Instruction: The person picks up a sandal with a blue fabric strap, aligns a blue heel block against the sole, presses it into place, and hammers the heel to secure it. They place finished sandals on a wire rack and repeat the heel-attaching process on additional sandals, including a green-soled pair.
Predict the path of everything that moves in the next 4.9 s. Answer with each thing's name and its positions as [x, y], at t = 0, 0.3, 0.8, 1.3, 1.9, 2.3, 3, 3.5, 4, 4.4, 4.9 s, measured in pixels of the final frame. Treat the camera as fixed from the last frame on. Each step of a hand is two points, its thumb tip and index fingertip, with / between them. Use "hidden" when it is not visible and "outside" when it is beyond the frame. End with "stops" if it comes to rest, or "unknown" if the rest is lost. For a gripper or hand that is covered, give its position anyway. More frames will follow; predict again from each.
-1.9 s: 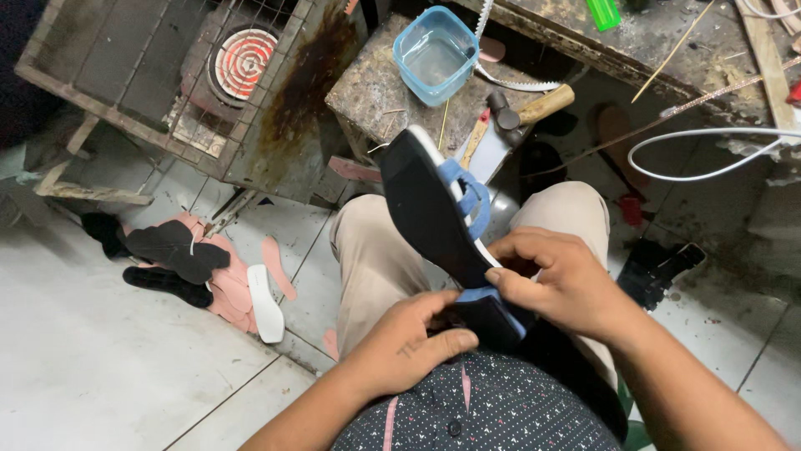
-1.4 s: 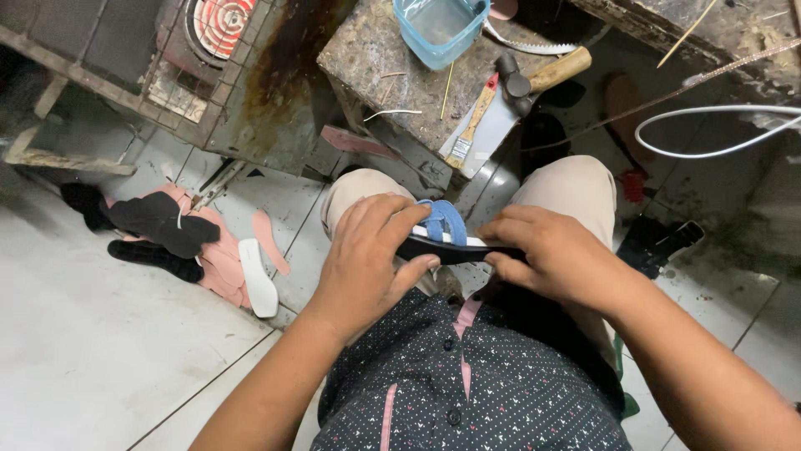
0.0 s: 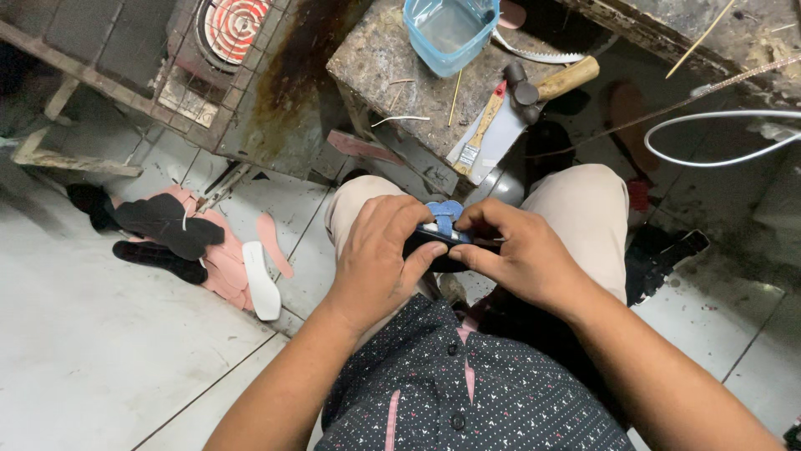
sandal with blue straps and heel: [451, 241] [448, 240] [455, 251] [451, 253] [445, 256] [441, 258] [436, 260] [445, 259] [457, 269] [466, 262] [473, 275]
left hand: [440, 249]/[428, 213] [439, 249]/[428, 220] [430, 244]/[413, 219] [427, 255]/[426, 224] [427, 254]/[422, 233] [425, 250]/[422, 236] [423, 251]/[418, 232] [411, 264]/[407, 228] [428, 288]/[433, 247] [437, 278]/[431, 240] [470, 307]/[452, 233]
right hand: [455, 255]/[465, 226] [456, 253]/[459, 237] [468, 256]/[470, 231] [450, 269]/[455, 232] [455, 262]/[459, 235] [444, 256]/[449, 232] [446, 256]/[448, 243] [438, 273]/[439, 240] [453, 287]/[454, 264] [483, 282]/[487, 247] [503, 283]/[500, 254]

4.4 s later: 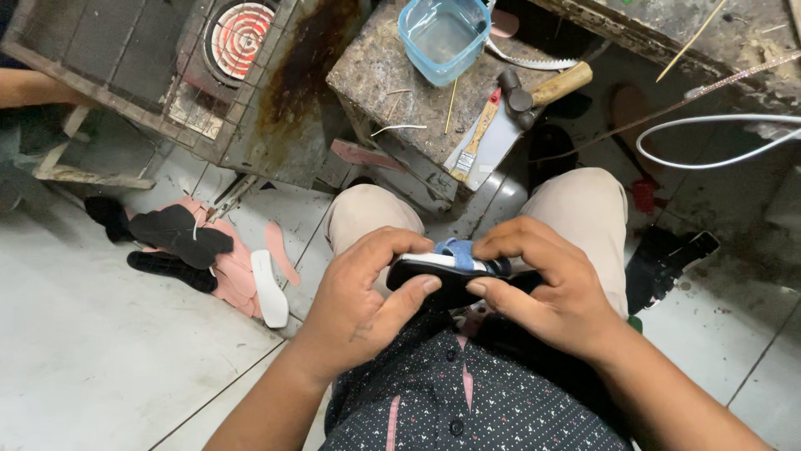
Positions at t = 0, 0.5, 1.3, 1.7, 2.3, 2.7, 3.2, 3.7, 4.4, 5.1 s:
sandal with blue straps and heel: [461, 269] [466, 282] [443, 270] [453, 262] [460, 266] [492, 262] [507, 254] [511, 258] [515, 258] [510, 276]
left hand: [432, 285]/[426, 249] [463, 314]/[444, 242] [403, 297]/[430, 245] [439, 272]/[438, 243] [454, 272]/[445, 256] [474, 273]/[480, 231] [500, 262]/[510, 233] [506, 257]/[509, 244] [524, 264]/[529, 243] [519, 292]/[522, 261]
right hand: [478, 289]/[481, 254] [496, 289]/[492, 261] [480, 279]/[480, 252] [473, 271]/[475, 247] [475, 271]/[496, 243] [518, 273]/[525, 240] [521, 264]/[538, 238] [517, 263]/[532, 253] [539, 268]/[542, 260] [540, 290]/[539, 269]

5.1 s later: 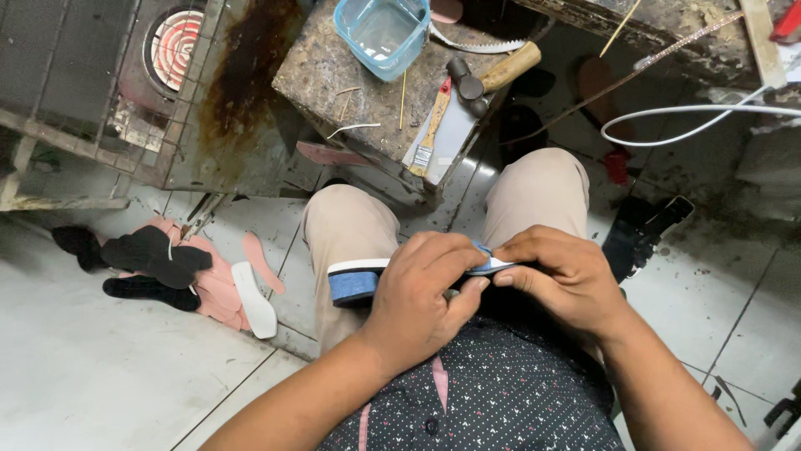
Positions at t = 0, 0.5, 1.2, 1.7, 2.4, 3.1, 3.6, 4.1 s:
sandal with blue straps and heel: [469, 269] [435, 265] [438, 276] [448, 294] [348, 293] [367, 283] [364, 276] [349, 293]
ball-peen hammer with wooden handle: [487, 79] [487, 79] [487, 79] [487, 79] [488, 81] [421, 265] [406, 266] [471, 237]
left hand: [477, 286]/[476, 255] [391, 319]/[376, 269] [425, 333]/[406, 265] [466, 380]/[437, 263] [303, 203]/[350, 200] [310, 209]/[352, 187] [306, 212]/[346, 190] [365, 255]/[365, 185]
right hand: [502, 278]/[500, 258] [491, 289]/[487, 241] [469, 294]/[469, 254] [464, 341]/[467, 265] [503, 100]/[485, 72] [412, 279]/[414, 282] [391, 292]/[408, 280] [439, 265]/[449, 239]

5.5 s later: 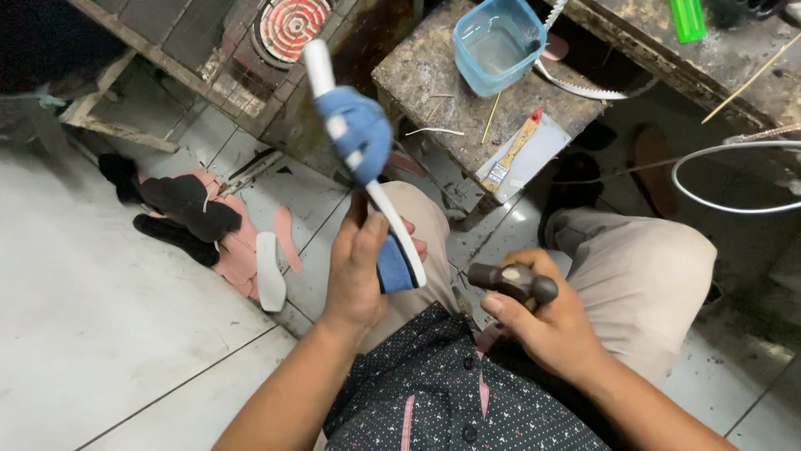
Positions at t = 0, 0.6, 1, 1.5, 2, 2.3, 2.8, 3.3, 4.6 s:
sandal with blue straps and heel: [370, 175] [397, 170] [394, 164] [380, 170] [396, 291] [420, 299] [419, 297] [454, 310] [466, 268]
ball-peen hammer with wooden handle: [514, 282] [466, 286] [461, 277] [451, 286] [530, 324] [536, 346] [530, 351] [580, 358] [561, 344]
left hand: [384, 220]/[389, 186] [396, 207]/[417, 193] [392, 203]/[413, 205] [373, 199]/[406, 212] [435, 330]/[442, 253] [439, 302]/[457, 285] [458, 310]/[466, 301] [473, 283]/[489, 285] [467, 222]/[496, 236]
right hand: [482, 303]/[490, 271] [440, 298]/[452, 264] [440, 297]/[448, 263] [426, 291]/[439, 256] [487, 348]/[492, 296] [488, 365]/[497, 310] [484, 363]/[496, 312] [523, 379]/[537, 318] [496, 338]/[536, 291]

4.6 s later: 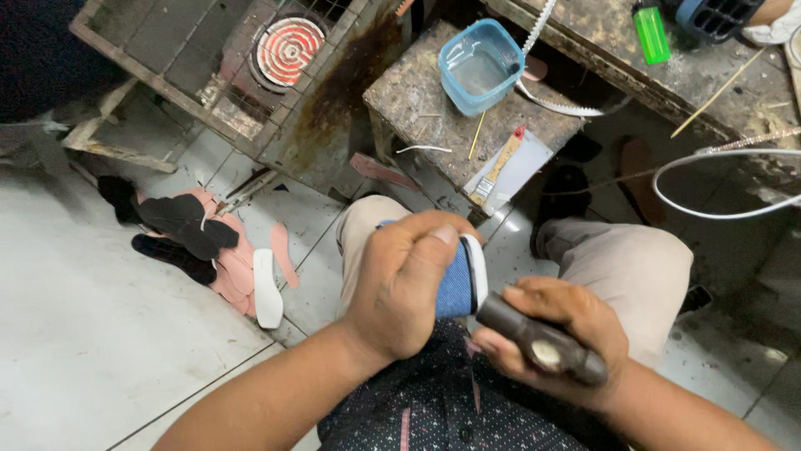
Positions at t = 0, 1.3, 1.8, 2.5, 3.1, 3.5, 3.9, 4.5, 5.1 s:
sandal with blue straps and heel: [453, 276] [418, 283] [411, 282] [403, 310] [427, 274] [426, 274] [424, 272] stops
ball-peen hammer with wooden handle: [542, 343] [472, 262] [450, 307] [506, 223] [496, 267] [488, 265] [481, 259] [484, 256] [463, 308]
left hand: [452, 232]/[481, 245] [413, 230]/[410, 209] [436, 235]/[413, 217] [348, 283]/[391, 217] [428, 274]/[435, 256] [424, 273]/[434, 256] [431, 278]/[434, 257] [425, 268]/[434, 255] [371, 294]/[385, 218]
right hand: [486, 342]/[520, 296] [448, 281]/[460, 246] [426, 315]/[438, 281] [488, 236]/[493, 202] [490, 275]/[486, 254] [481, 269]/[479, 267] [471, 267]/[484, 290] [471, 269]/[477, 263] [431, 349]/[443, 293]

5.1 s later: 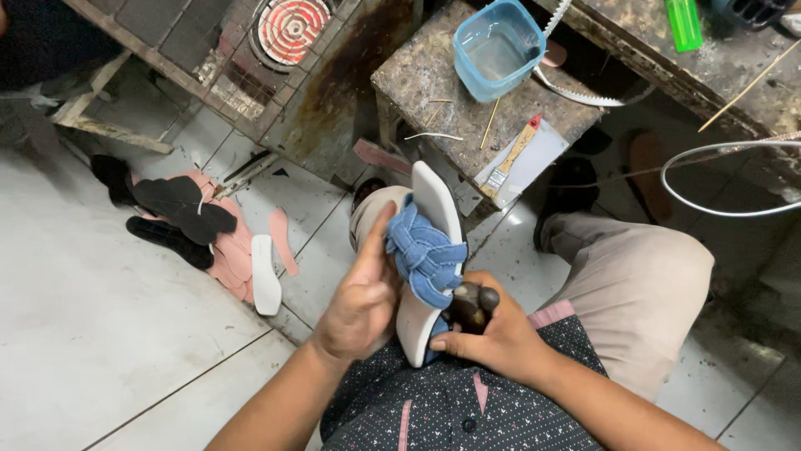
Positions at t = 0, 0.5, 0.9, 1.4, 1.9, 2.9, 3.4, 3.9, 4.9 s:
sandal with blue straps and heel: [428, 266] [413, 283] [411, 284] [409, 278] [411, 278] [437, 298] [455, 326] [462, 335] [440, 299]
ball-peen hammer with wooden handle: [471, 304] [479, 287] [474, 256] [475, 249] [484, 237] [529, 255] [567, 289] [571, 296] [526, 283]
left hand: [379, 289]/[393, 208] [426, 290]/[416, 176] [419, 294]/[412, 182] [419, 280]/[410, 183] [414, 248]/[418, 183] [449, 261]/[459, 193] [475, 310]/[499, 250] [476, 331]/[506, 285] [474, 351]/[472, 296]
right hand: [437, 345]/[450, 288] [465, 307]/[468, 283] [453, 279]/[463, 259] [460, 267]/[466, 252] [469, 251]/[475, 241] [511, 279]/[512, 252] [546, 326]/[547, 283] [549, 325]/[542, 281] [521, 304]/[515, 291]

